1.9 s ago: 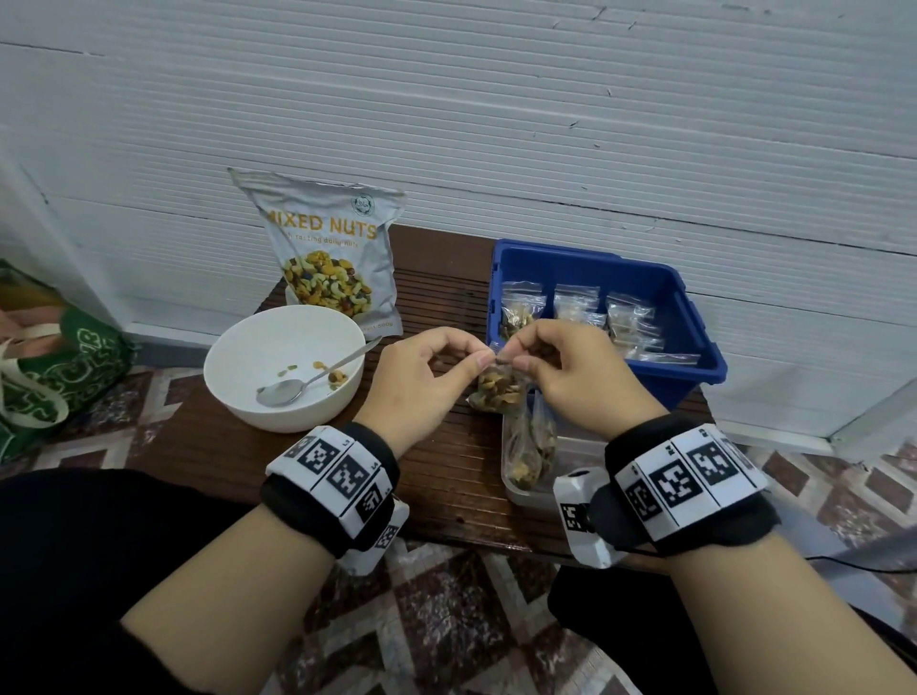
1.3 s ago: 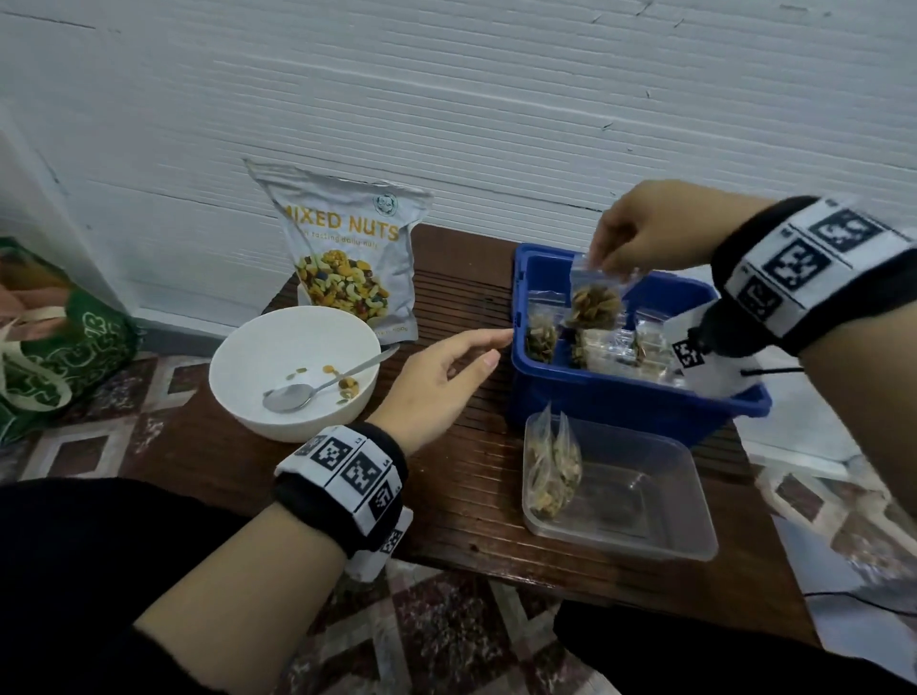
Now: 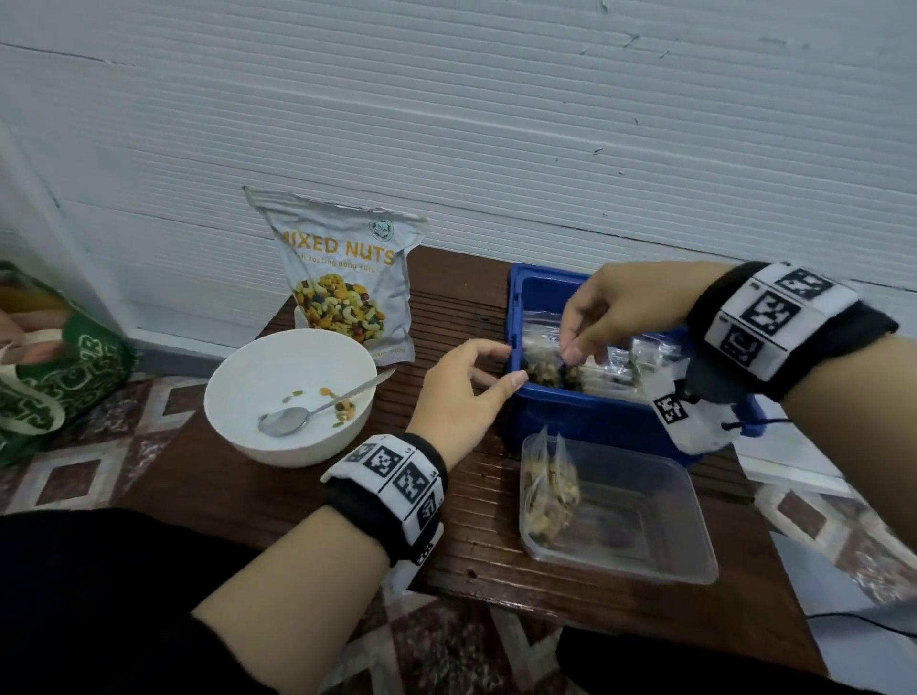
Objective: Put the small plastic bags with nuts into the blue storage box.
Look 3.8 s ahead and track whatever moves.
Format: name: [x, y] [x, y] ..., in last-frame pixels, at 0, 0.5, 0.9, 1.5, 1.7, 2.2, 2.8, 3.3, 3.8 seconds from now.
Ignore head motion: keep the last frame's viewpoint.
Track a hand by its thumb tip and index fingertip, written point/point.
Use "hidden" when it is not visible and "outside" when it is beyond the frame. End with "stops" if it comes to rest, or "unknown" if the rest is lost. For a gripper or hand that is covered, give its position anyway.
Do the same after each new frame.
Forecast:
small plastic bag of nuts: [542, 507] [544, 506] [545, 485] [545, 458] [547, 457] [546, 457] [532, 447] [567, 378] [552, 360]
left hand: [523, 373]/[513, 353] [551, 517]/[535, 510] [559, 455]/[554, 459] [558, 436]/[540, 436] [565, 439]/[550, 437] [551, 426]/[551, 432] [536, 410]/[541, 421] [527, 335]/[526, 364] [511, 336]/[506, 330]
right hand: [564, 362]/[562, 361] [578, 485]/[575, 479] [566, 461]/[567, 458] [577, 433]/[591, 439] [564, 438]/[573, 440] [552, 436]/[559, 440] [586, 429]/[556, 419] [594, 356]/[602, 371] [568, 344]/[568, 339]

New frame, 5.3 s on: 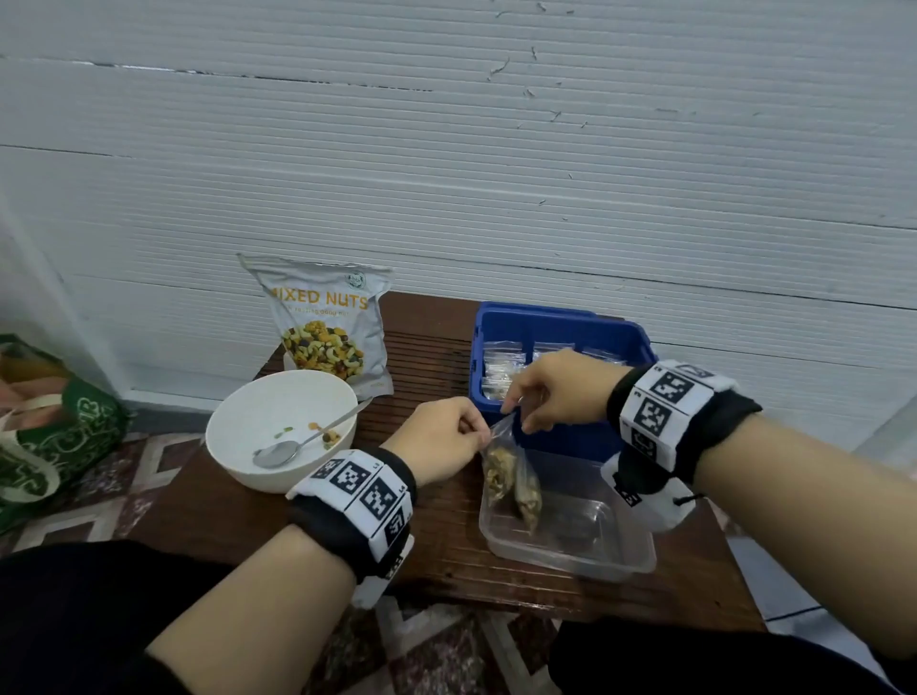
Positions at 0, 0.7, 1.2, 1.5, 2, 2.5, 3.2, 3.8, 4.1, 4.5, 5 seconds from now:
small plastic bag of nuts: [499, 464] [485, 439] [478, 439] [483, 440] [480, 442] [536, 342] [506, 392] [503, 376] hidden hidden hidden
small plastic bag of nuts: [527, 494] [527, 494] [527, 494] [527, 494] [527, 494] [527, 494] [527, 494] [505, 490] [495, 475] [496, 434] [502, 442]
left hand: [489, 432]/[491, 439] [476, 413]/[475, 419] [478, 408]/[479, 417] [481, 412]/[481, 417] [477, 404]/[472, 412] [448, 372]/[461, 374] [466, 375]/[462, 434] [496, 465]/[485, 465] [496, 449]/[492, 451] [497, 415]/[487, 413] [493, 422]/[477, 422]
right hand: [520, 431]/[503, 419] [506, 420]/[515, 421] [493, 420]/[502, 417] [494, 420]/[493, 420] [488, 419]/[489, 420] [536, 321]/[543, 322] [509, 385]/[509, 388] [503, 372]/[499, 371] [504, 400]/[499, 393] [508, 418]/[515, 410] [515, 417]/[528, 413]

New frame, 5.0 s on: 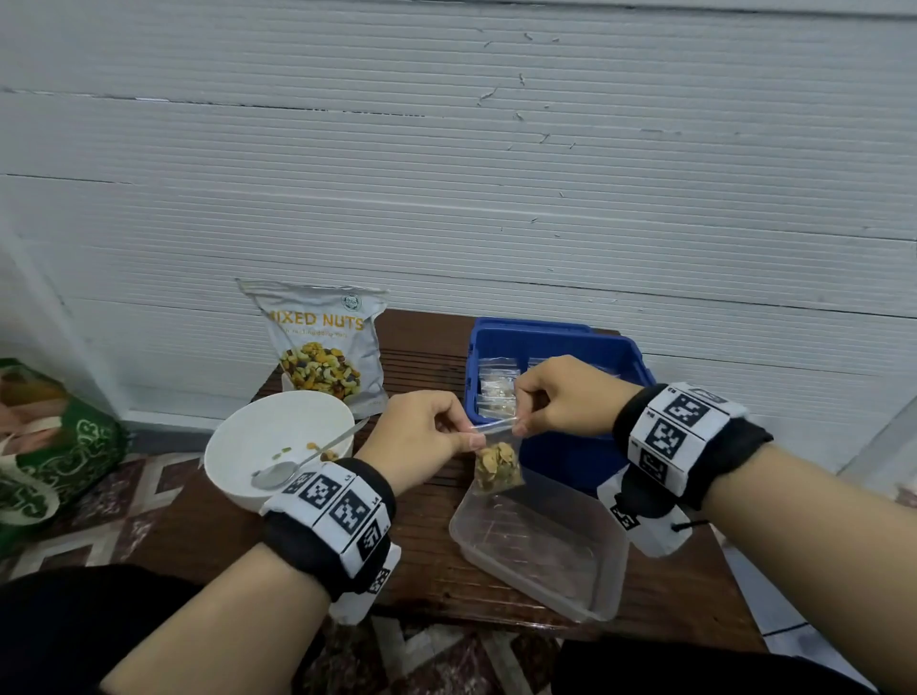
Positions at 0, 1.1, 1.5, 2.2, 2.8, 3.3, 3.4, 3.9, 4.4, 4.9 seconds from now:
small plastic bag of nuts: [497, 460] [486, 451] [490, 451] [504, 376] [502, 408] [500, 416] [500, 416] hidden hidden hidden
blue lid with black handle: [533, 325] [533, 325] [533, 325] [533, 325] [533, 325] [533, 325] [533, 325] [533, 325] [551, 282] [581, 209]
left hand: [487, 441]/[472, 441] [489, 424]/[488, 426] [485, 418]/[484, 426] [454, 386]/[454, 398] [459, 375]/[462, 376] [442, 349]/[446, 355] [442, 329]/[446, 337] [471, 286]/[467, 311] [483, 292]/[480, 322] [497, 223]/[498, 245]
right hand: [509, 435]/[522, 431] [500, 432]/[498, 423] [507, 423]/[498, 425] [512, 343]/[517, 348] [504, 395]/[498, 409] [516, 336]/[513, 345] [548, 303]/[545, 310] [606, 301]/[606, 313] [596, 327]/[591, 334] [630, 261]/[633, 252]

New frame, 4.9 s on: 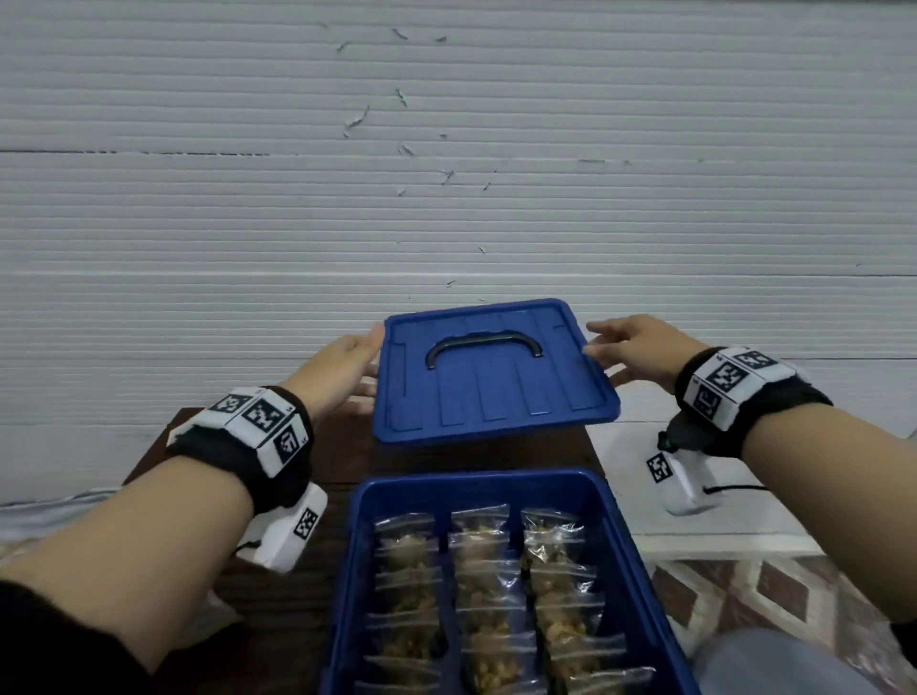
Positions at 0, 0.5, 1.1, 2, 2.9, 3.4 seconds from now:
blue lid with black handle: [490, 368] [504, 510] [508, 620] [523, 540] stops
blue storage box: [494, 595] [494, 595] [513, 684] [527, 626] [527, 673] [527, 673]
left hand: [384, 324]/[395, 348] [371, 533]/[348, 454] [360, 650]/[330, 568] [394, 567]/[371, 511] outside outside
right hand: [585, 354]/[588, 332] [641, 505]/[625, 433] [653, 622]/[644, 543] [648, 551]/[640, 520] outside outside

